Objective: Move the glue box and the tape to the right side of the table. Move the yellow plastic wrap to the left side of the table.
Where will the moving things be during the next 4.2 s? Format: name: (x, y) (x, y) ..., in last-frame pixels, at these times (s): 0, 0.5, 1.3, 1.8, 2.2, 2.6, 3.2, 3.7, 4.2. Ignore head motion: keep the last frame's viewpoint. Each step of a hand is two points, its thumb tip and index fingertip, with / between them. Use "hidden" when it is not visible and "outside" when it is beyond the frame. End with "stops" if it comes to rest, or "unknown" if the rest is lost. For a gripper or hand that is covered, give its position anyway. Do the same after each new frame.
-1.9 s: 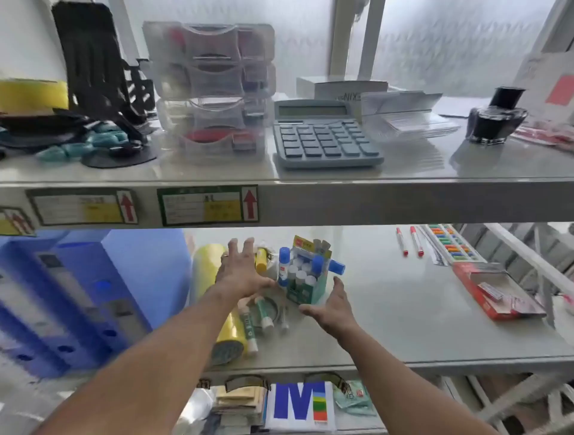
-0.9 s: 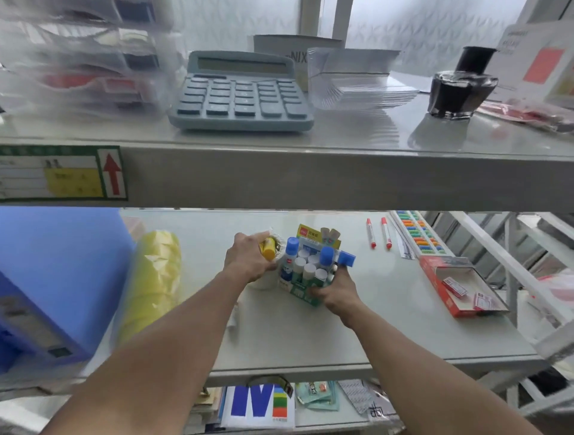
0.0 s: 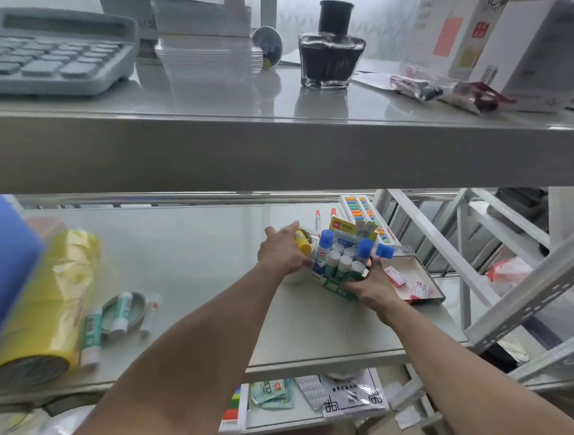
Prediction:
wrapped stack of white tape rolls: (300, 265) (297, 254) stops
long yellow plastic roll: (52, 305) (52, 305) (46, 306) (90, 305) (194, 300) (257, 289) (278, 283) (279, 284) (274, 287)
thin tape ring: (124, 313) hidden hidden (154, 301) (250, 301) (314, 298) (329, 291) (329, 291) hidden
green and white glue stick: (91, 336) (91, 336) (89, 328) (139, 326) (239, 324) (307, 319) (330, 316) stops
green and white glue stick: (121, 314) (121, 314) (114, 301) (165, 300) (263, 301) (328, 296) (341, 289) (327, 295) hidden
left hand: (316, 261)/(295, 221) (185, 274)/(159, 235) (60, 316)/(26, 271) (109, 315)/(74, 269) (217, 309)/(178, 265) (286, 297)/(242, 260) (313, 287)/(262, 255) (309, 284)/(257, 258) (269, 268)/(260, 284)
right hand: (342, 288)/(360, 260) (256, 319)/(286, 290) (81, 348)/(103, 309) (137, 341)/(161, 316) (239, 337)/(255, 320) (310, 333)/(319, 317) (330, 330)/(330, 301) (330, 328)/(327, 287) (304, 272)/(303, 281)

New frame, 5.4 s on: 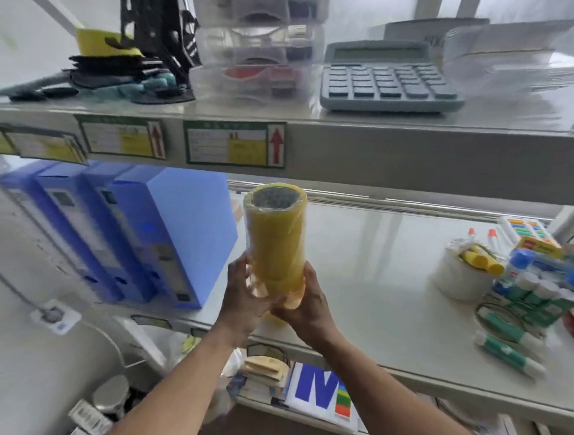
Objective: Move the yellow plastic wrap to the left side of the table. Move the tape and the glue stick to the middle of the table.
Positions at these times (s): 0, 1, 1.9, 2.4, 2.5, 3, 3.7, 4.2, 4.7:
wrapped stack of white tape rolls: (465, 274) (465, 274) (465, 274) (465, 274) (465, 274) (463, 281) (468, 271) (344, 275) (320, 281)
long yellow plastic roll: (275, 247) (260, 238) (252, 250) stops
yellow glue stick: (474, 259) (474, 259) (474, 259) (474, 259) (474, 259) (486, 251) (504, 237) (436, 288) (424, 304)
yellow glue stick: (490, 263) (490, 263) (490, 263) (490, 263) (490, 263) (507, 256) (534, 244) (478, 277) (435, 302)
small white glue stick: hidden hidden hidden hidden hidden hidden (523, 235) (446, 294) (420, 297)
left hand: (297, 294)/(260, 250) (261, 268)/(238, 238) (253, 312)/(231, 290) (465, 300)/(434, 249) (482, 291)/(441, 236) (455, 267)/(463, 247) (490, 280)/(469, 245) (361, 286)/(338, 247) (337, 295)/(303, 244)
right hand: (269, 307)/(293, 261) (244, 285)/(271, 240) (288, 316)/(309, 272) (515, 297)/(527, 273) (497, 284)/(515, 244) (461, 256)/(464, 238) (524, 236)/(520, 218) (445, 296)/(444, 276) (446, 338)/(421, 309)

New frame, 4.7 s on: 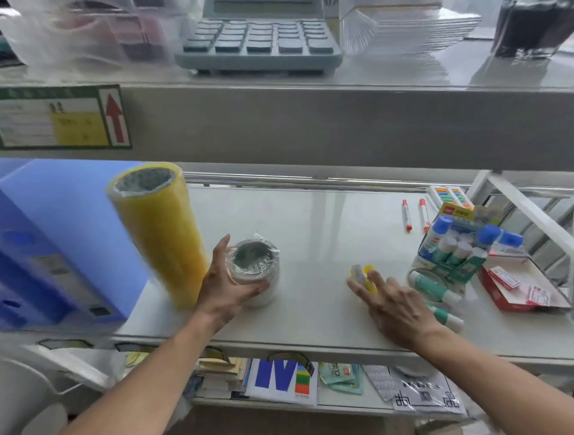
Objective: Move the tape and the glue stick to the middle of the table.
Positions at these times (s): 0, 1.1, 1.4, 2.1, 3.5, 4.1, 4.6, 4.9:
wrapped stack of white tape rolls: (254, 272) (267, 269) (267, 269) (267, 269) (250, 278) (247, 271) (259, 272) (259, 272)
thin tape ring: (432, 285) (432, 285) (433, 286) (439, 262) (250, 254) stops
green and white glue stick: (434, 289) (429, 285) (478, 281) (482, 308) (499, 318) stops
yellow glue stick: (361, 279) (372, 283) stops
yellow glue stick: (370, 275) (383, 282) stops
small white glue stick: (357, 273) hidden hidden (356, 289) stops
left hand: (270, 284)/(232, 235) (409, 301)/(412, 294) (407, 275)/(423, 277) (420, 267)/(423, 272) (249, 270)/(229, 235) (251, 288)/(243, 273) (274, 318)/(264, 298) (413, 289)/(408, 264)
right hand: (380, 308)/(357, 284) (438, 295)/(439, 282) (488, 299)/(491, 289) (482, 309)/(493, 309) (249, 270)/(261, 238) (253, 291)/(264, 258) (353, 287)/(363, 254) (458, 283)/(465, 277)

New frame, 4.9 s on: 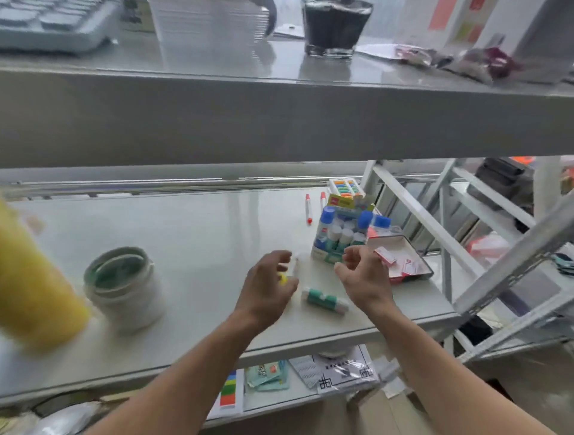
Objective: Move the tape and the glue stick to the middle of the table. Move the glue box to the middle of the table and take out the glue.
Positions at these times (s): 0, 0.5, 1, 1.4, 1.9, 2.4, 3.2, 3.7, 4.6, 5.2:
green and yellow glue stick display box: (342, 233) (344, 233) (334, 208) (219, 249) (204, 279) (202, 277) (209, 285) stops
clear glue bottle with blue cap: (324, 228) (323, 222) (312, 199) (191, 249) (177, 287) (175, 287) (228, 197) (257, 244) (263, 237) (263, 237)
clear glue bottle with blue cap: (379, 222) (379, 221) (371, 194) (258, 220) (238, 245) (239, 247) (291, 198) (287, 225) (288, 230) (288, 230)
clear glue bottle with blue cap: (362, 224) (361, 224) (355, 200) (241, 233) (224, 260) (223, 260) (222, 261) (221, 259) (219, 254) (319, 236)
left hand: (297, 280)/(293, 257) (334, 246)/(335, 236) (320, 218)/(318, 212) (200, 265)/(206, 253) (188, 315)/(189, 289) (188, 308)/(188, 291) (232, 165)/(221, 167) (255, 224)/(256, 215) (166, 252)/(172, 248) (272, 270)/(278, 266)
right hand: (338, 267)/(344, 261) (349, 254)/(357, 238) (341, 234)/(346, 210) (238, 276)/(242, 239) (223, 300)/(228, 263) (229, 299)/(240, 261) (299, 185)/(303, 182) (285, 214)/(289, 210) (209, 263)/(217, 251) (315, 220)/(325, 220)

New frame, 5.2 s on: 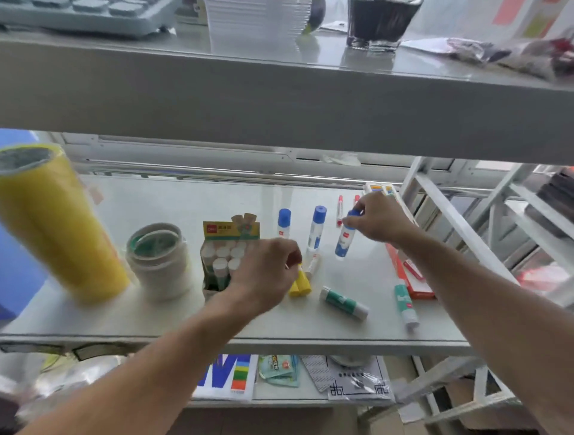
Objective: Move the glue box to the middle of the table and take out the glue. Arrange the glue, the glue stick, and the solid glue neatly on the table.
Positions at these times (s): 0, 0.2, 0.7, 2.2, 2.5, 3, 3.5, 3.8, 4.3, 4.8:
green and yellow glue stick display box: (226, 258) (226, 258) (226, 258) (230, 264) (228, 264) (253, 271) stops
green and white glue stick: (343, 303) (343, 303) (357, 307) (207, 274) (206, 272) hidden hidden hidden hidden hidden
green and white glue stick: (406, 304) (406, 304) (406, 304) (252, 247) (248, 262) hidden hidden hidden hidden hidden
clear glue bottle with blue cap: (283, 226) (283, 226) (283, 226) (283, 226) (283, 226) (283, 226) (283, 226) (301, 233) stops
left hand: (295, 263)/(301, 260) (331, 295)/(341, 287) (340, 299)/(353, 299) (215, 282)/(207, 266) (214, 281)/(207, 266) (271, 303)/(269, 288) (287, 219)/(293, 198) (281, 224)/(285, 216) (284, 224)/(284, 213) (283, 222)/(284, 211)
right hand: (345, 221)/(356, 222) (339, 223)/(350, 222) (383, 247)/(390, 246) (261, 239)/(255, 241) (254, 247)/(243, 245) (334, 263)/(330, 258) (339, 209)/(333, 189) (316, 219)/(308, 211) (309, 220)/(311, 211) (308, 220)/(313, 209)

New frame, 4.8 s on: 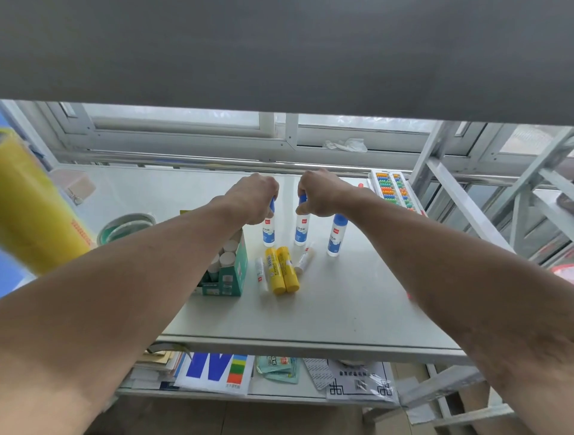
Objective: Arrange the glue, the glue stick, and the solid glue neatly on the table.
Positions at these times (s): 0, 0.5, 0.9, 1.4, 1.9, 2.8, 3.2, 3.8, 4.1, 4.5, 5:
yellow glue stick: (274, 270) (274, 270) (274, 270) (274, 270) (274, 270) (273, 264) (288, 262) (303, 272) (290, 267) (259, 274) (306, 273)
yellow glue stick: (287, 269) (287, 269) (287, 269) (287, 269) (287, 269) (290, 268) (332, 266) (361, 268) (354, 254) (295, 245) (324, 247)
clear glue bottle with blue cap: (336, 234) (336, 230) (332, 224) stops
left hand: (270, 213)/(271, 200) (307, 209)/(305, 189) (299, 209)/(301, 196) (301, 209)/(304, 196) (303, 211)/(305, 188) (278, 310)/(283, 303) (277, 308)/(284, 296) (313, 281)/(307, 253) (302, 279)/(294, 271) (273, 282)/(260, 272) (313, 281)/(303, 272)
right hand: (296, 210)/(303, 199) (337, 224)/(338, 212) (335, 217)/(333, 206) (334, 219)/(333, 206) (341, 223)/(339, 195) (289, 284)/(303, 288) (336, 265)/(344, 257) (351, 281)/(358, 278) (341, 273)/(346, 268) (283, 262)/(291, 254) (312, 260)/(321, 254)

